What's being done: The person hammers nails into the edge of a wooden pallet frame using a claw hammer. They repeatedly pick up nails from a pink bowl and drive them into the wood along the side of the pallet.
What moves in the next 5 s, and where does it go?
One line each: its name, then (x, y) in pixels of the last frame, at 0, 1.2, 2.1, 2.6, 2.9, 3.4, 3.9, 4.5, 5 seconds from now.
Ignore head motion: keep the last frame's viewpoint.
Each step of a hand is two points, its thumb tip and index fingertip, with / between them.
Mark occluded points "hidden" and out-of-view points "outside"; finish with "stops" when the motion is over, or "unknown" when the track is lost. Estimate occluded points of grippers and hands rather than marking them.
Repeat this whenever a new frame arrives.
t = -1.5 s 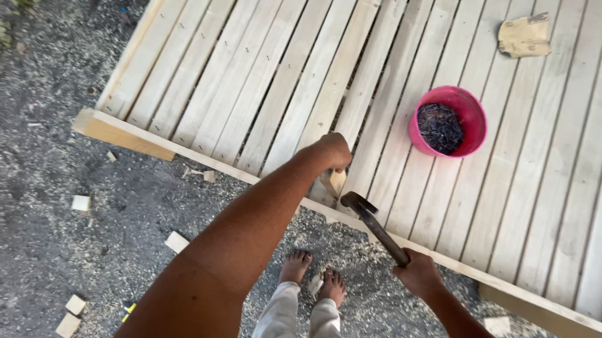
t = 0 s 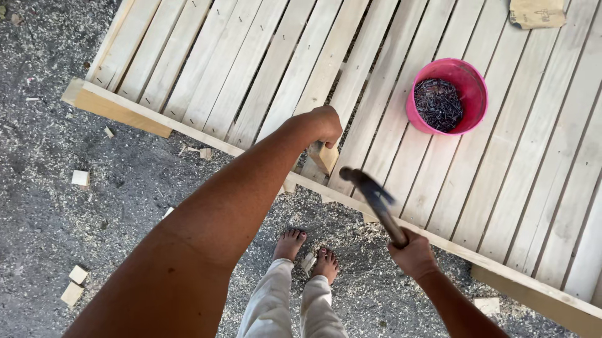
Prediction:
claw hammer: (384, 212) (378, 203) (379, 208) (377, 198) (372, 183) (370, 193) (368, 192) (340, 174) (351, 151)
wooden spacer block: (325, 155) (326, 156) (300, 145) (301, 150) (305, 155) (322, 165) (304, 157) (298, 153) (302, 144)
left hand: (326, 146)/(322, 137) (324, 148)/(320, 140) (295, 140)/(294, 133) (300, 154)/(299, 151) (314, 166)/(307, 156) (326, 177)/(316, 163) (301, 167)/(297, 163) (295, 166)/(306, 151) (307, 158)/(299, 151)
right hand: (390, 247)/(394, 232) (392, 238)/(395, 228) (395, 246)/(399, 237) (385, 234)/(391, 227) (374, 218)/(381, 216) (370, 226)/(377, 224) (364, 225)/(371, 224) (336, 193)/(343, 193) (352, 169)/(360, 170)

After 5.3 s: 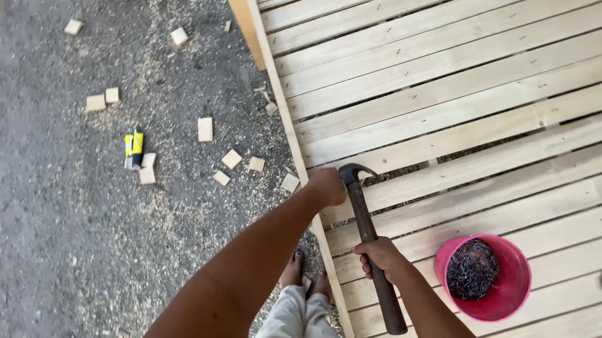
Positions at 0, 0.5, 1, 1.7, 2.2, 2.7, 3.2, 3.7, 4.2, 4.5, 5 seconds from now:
claw hammer: (368, 235) (360, 232) (364, 235) (392, 252) (400, 250) (387, 250) (388, 251) (403, 255) (423, 255) (408, 242) (404, 230)
wooden spacer block: (335, 193) (334, 190) (341, 185) (352, 177) (344, 178) (346, 176) (344, 179) (350, 182) (331, 159) (330, 143) (315, 138)
left hand: (336, 195)/(332, 191) (322, 200)/(326, 196) (339, 226)/(343, 211) (350, 188)/(363, 183) (345, 190)/(355, 181) (345, 190)/(358, 178) (349, 189)/(356, 181) (349, 191)/(356, 182) (321, 152)/(334, 139) (327, 130)/(339, 125) (301, 132)/(312, 119)
right hand: (353, 249)/(360, 254) (348, 254)/(353, 259) (349, 258)/(355, 261) (381, 285)/(391, 290) (390, 283)/(398, 287) (386, 283)/(393, 281) (388, 284)/(395, 281) (400, 287)/(408, 289) (417, 292)/(426, 293) (403, 278)/(411, 281) (397, 266)/(404, 267)

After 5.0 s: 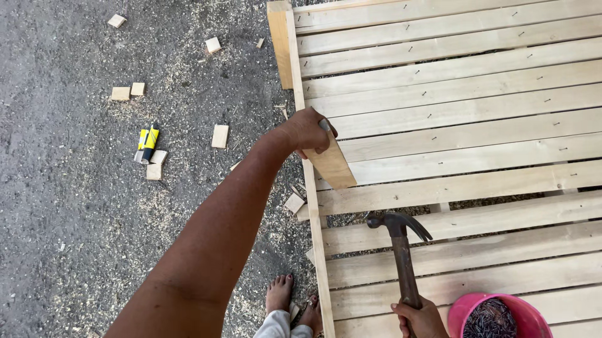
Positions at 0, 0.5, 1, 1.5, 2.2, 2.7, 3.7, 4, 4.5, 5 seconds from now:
claw hammer: (404, 269) (400, 267) (392, 240) (379, 265) (381, 270) (391, 259) (383, 245) (393, 243) (408, 259) (387, 280)
wooden spacer block: (331, 158) (343, 174) (348, 179) (352, 196) (349, 204) (342, 187) (341, 188) (345, 189) (359, 190) (366, 195)
left hand: (319, 150)/(331, 139) (342, 166)/(348, 164) (345, 185)/(341, 187) (349, 198)/(346, 195) (354, 227)/(362, 198) (341, 190)/(346, 173) (354, 196)/(349, 182) (356, 198)/(353, 182) (349, 197)/(356, 186) (354, 202)/(359, 202)
right hand: (392, 306)/(399, 308) (387, 302)/(394, 306) (375, 263)/(380, 269) (372, 300)/(380, 305) (369, 298)/(377, 304) (377, 293)/(385, 300) (381, 280)/(392, 280) (386, 279)/(393, 271) (391, 295)/(398, 300) (382, 320)/(389, 321)

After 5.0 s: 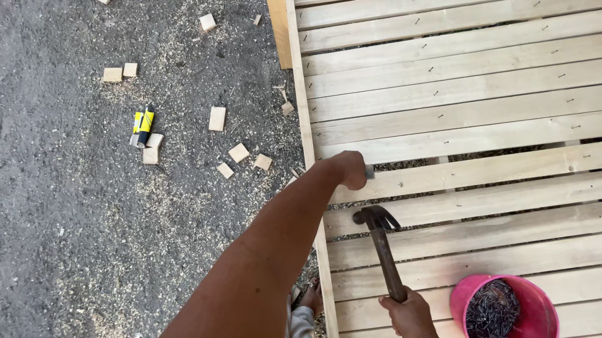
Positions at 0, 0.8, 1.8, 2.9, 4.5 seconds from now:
claw hammer: (387, 259) (380, 261) (374, 162) (389, 133) (386, 97)
wooden spacer block: (366, 173) (365, 159) (327, 40) outside outside
left hand: (354, 180)/(359, 180) (357, 164)/(355, 161) (323, 34)/(322, 21) outside outside
right hand: (381, 298)/(388, 299) (381, 301)/(388, 296) (358, 176)/(366, 190) (404, 163)/(418, 164) (410, 110)/(421, 111)

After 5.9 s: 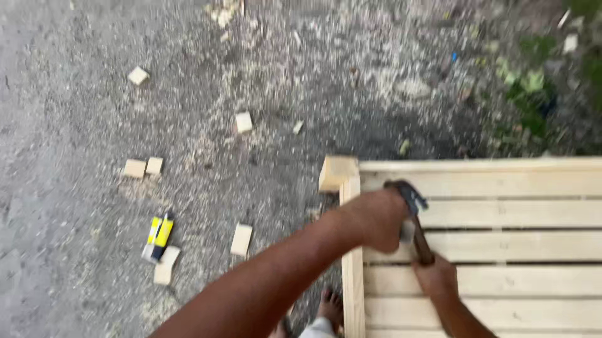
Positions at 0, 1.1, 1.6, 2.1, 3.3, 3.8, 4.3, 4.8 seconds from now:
claw hammer: (418, 235) (416, 220) (408, 214) (410, 217) (427, 222) (480, 207) (454, 214) (442, 222)
wooden spacer block: (404, 231) (411, 231) (410, 256) (386, 243) (386, 208) (401, 182) (386, 183) (380, 189)
left hand: (386, 236)/(389, 233) (389, 240)/(395, 233) (401, 270)/(402, 257) (386, 268)/(389, 254) (383, 221)/(384, 198) (408, 187)/(400, 163) (395, 188)/(373, 149) (384, 198)/(364, 156)
right hand: (413, 259)/(420, 257) (407, 244)/(414, 243) (401, 234)/(408, 231) (406, 245)/(412, 245) (427, 264)/(435, 257) (468, 264)/(476, 253) (457, 264)/(467, 254) (448, 269)/(457, 260)

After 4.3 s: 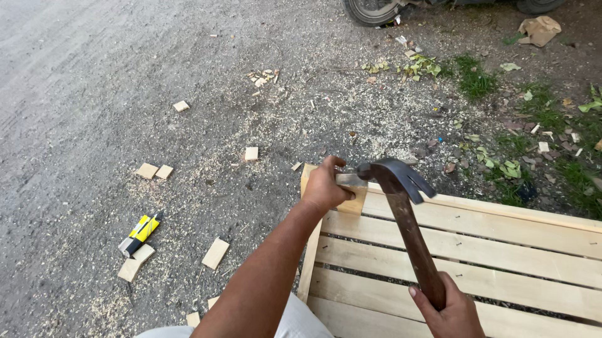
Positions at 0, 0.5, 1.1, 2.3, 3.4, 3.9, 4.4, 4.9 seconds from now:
claw hammer: (412, 237) (400, 242) (384, 240) (387, 236) (377, 230) (377, 224) (377, 231) (378, 237)
wooden spacer block: (351, 192) (345, 196) (351, 217) (347, 219) (347, 218) (347, 218) (346, 215) (338, 202)
left hand: (358, 195)/(345, 162) (347, 204)/(336, 167) (338, 221)/(342, 211) (330, 226)/(333, 216) (328, 223)/(333, 211) (328, 224)/(333, 212) (326, 222)/(334, 212) (320, 204)/(330, 196)
right hand: (410, 286)/(424, 282) (401, 288)/(413, 286) (390, 284)/(398, 281) (389, 266)/(391, 260) (383, 258)/(384, 251) (390, 258)/(391, 246) (385, 260)/(386, 255) (381, 269)/(390, 259)

